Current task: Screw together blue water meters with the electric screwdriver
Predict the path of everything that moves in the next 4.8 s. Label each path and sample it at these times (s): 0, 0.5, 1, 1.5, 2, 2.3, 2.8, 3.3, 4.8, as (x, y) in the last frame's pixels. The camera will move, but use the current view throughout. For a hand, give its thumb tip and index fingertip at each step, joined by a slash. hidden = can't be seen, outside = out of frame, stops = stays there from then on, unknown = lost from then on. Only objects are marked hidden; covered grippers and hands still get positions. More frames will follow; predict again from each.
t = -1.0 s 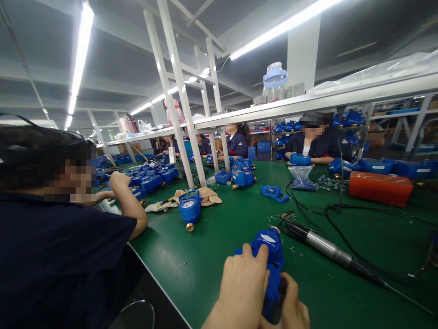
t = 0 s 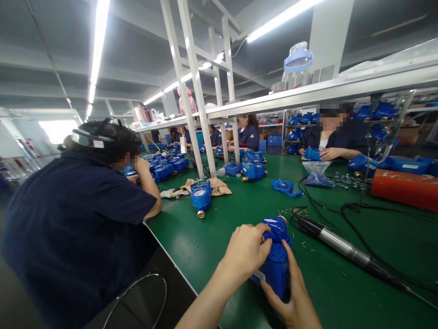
blue water meter with brass fittings: (274, 258) (272, 257) (275, 260) (269, 261) (272, 263) (281, 264) (281, 259) (281, 257) (284, 254)
black and silver electric screwdriver: (338, 244) (338, 244) (338, 244) (338, 244) (338, 244) (332, 240) (346, 222) (342, 188) (316, 206)
left hand: (271, 239)/(272, 230) (269, 240)/(270, 233) (269, 242)/(270, 234) (266, 231)/(263, 227) (268, 241)/(268, 233) (277, 247)/(276, 237) (278, 259)/(275, 239) (276, 260)/(272, 241) (282, 265)/(278, 243)
right hand: (269, 273)/(284, 244) (266, 284)/(285, 242) (265, 286)/(286, 243) (265, 295)/(283, 243) (291, 308)/(287, 245) (335, 242)/(328, 231) (332, 221)/(338, 221) (324, 180)/(333, 175) (296, 208)/(303, 208)

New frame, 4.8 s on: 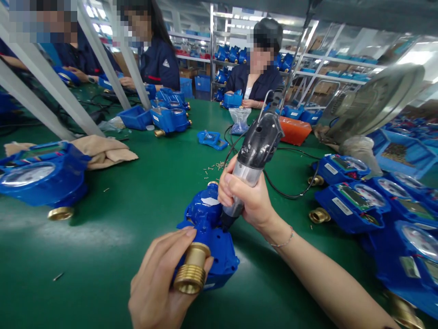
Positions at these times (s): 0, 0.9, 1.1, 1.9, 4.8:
blue water meter with brass fittings: (206, 241) (206, 242) (205, 244) (204, 243) (214, 250)
black and silver electric screwdriver: (248, 169) (371, 182) (324, 207) (295, 210) (253, 194)
right hand: (222, 178)/(230, 174) (297, 197)/(300, 167) (257, 222)/(261, 191) (249, 224)/(255, 214) (247, 197)/(254, 185)

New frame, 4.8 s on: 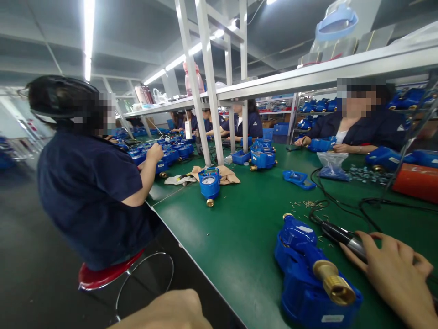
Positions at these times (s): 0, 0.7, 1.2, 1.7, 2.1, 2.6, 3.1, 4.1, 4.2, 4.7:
blue water meter with brass fittings: (310, 277) (310, 277) (310, 277) (310, 277) (304, 277) (291, 253) stops
black and silver electric screwdriver: (357, 246) (357, 246) (359, 251) (368, 255) (368, 255) (368, 255) (360, 250) (367, 197) (369, 198) (386, 154)
right hand: (348, 244)/(356, 236) (346, 244)/(358, 235) (345, 252)/(356, 242) (339, 323)/(366, 289) (303, 293)/(351, 256) (326, 288)/(328, 222) (363, 264)/(355, 246) (340, 206)/(360, 188) (339, 205)/(362, 190) (352, 155)/(365, 147)

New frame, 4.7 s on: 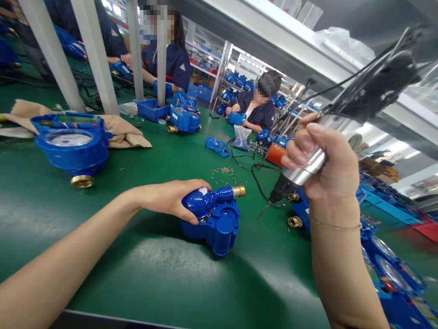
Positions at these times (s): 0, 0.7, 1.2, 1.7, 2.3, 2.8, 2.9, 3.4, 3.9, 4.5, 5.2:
blue water meter with brass fittings: (211, 218) (210, 224) (210, 223) (209, 226) (211, 220) (210, 221) (210, 221) (208, 222) (210, 220) (208, 220) (207, 229)
black and silver electric screwdriver: (332, 133) (214, 157) (217, 158) (213, 163) (292, 140) (251, 167) (252, 168) (250, 171) (261, 166) (275, 181) (255, 196)
left hand: (199, 222)/(212, 192) (198, 221)/(208, 196) (198, 220)/(206, 202) (194, 226)/(212, 197) (196, 223)/(212, 195) (197, 223)/(212, 197) (197, 224)/(212, 197) (194, 225)/(210, 199) (199, 224)/(212, 196) (197, 237)/(217, 200) (193, 267)/(209, 214)
right hand: (306, 128)/(311, 122) (188, 173)/(196, 155) (195, 172)/(198, 158) (186, 183)/(195, 172) (256, 154)/(266, 137) (229, 180)/(235, 165) (228, 184)/(233, 169) (223, 191)/(229, 177) (233, 178)/(240, 173) (262, 176)/(268, 174) (253, 196)/(255, 194)

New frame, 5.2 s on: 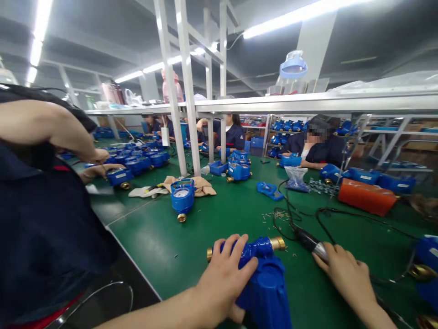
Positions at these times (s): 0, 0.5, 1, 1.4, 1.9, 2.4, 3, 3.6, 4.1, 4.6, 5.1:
blue water meter with brass fittings: (257, 279) (241, 270) (240, 250) (243, 234) (244, 240) (243, 242) (244, 241) (246, 243) (244, 243) stops
black and silver electric screwdriver: (322, 252) (318, 249) (336, 262) stops
blue plastic display cover: hidden (256, 268) (253, 246) (255, 226) (256, 233) (257, 237) (257, 236) (257, 240) stops
left hand: (242, 319)/(256, 258) (231, 291)/(240, 253) (235, 229)/(244, 237) (244, 212)/(248, 206) (260, 251)/(271, 214) (251, 252)/(269, 224) (253, 253)/(269, 223) (248, 254)/(267, 224) (258, 244)/(273, 215) (257, 259)/(264, 229) (252, 256)/(266, 232)
right hand: (318, 251)/(323, 250) (310, 246)/(312, 234) (268, 259)/(260, 213) (254, 252)/(263, 216) (249, 258)/(263, 217) (246, 263)/(262, 220) (245, 262)/(264, 220) (244, 265)/(263, 221) (245, 272)/(262, 224) (245, 261)/(261, 224) (244, 263)/(260, 223)

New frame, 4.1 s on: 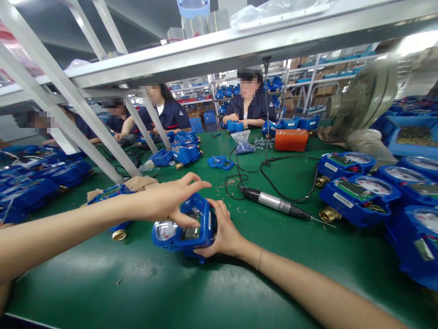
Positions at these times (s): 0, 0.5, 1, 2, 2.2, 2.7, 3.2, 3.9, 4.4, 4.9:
blue plastic display cover: (196, 222) (201, 220) (201, 219) (202, 221) (201, 220) (196, 218) (193, 221) (193, 217) (192, 217) (159, 182)
left hand: (197, 225)/(211, 188) (202, 238)/(207, 205) (197, 237)/(209, 207) (199, 237)/(208, 209) (197, 237)/(208, 210) (187, 242)/(215, 198) (183, 247)/(209, 208) (185, 239)/(208, 203) (187, 233)/(206, 201) (169, 193)/(166, 168)
right hand: (195, 255)/(204, 201) (198, 243)/(205, 200) (196, 246)/(203, 200) (193, 248)/(204, 199) (193, 248)/(204, 200) (195, 247)/(203, 199) (195, 252)/(204, 197) (195, 247)/(204, 192) (195, 249)/(202, 193) (195, 251)/(203, 194)

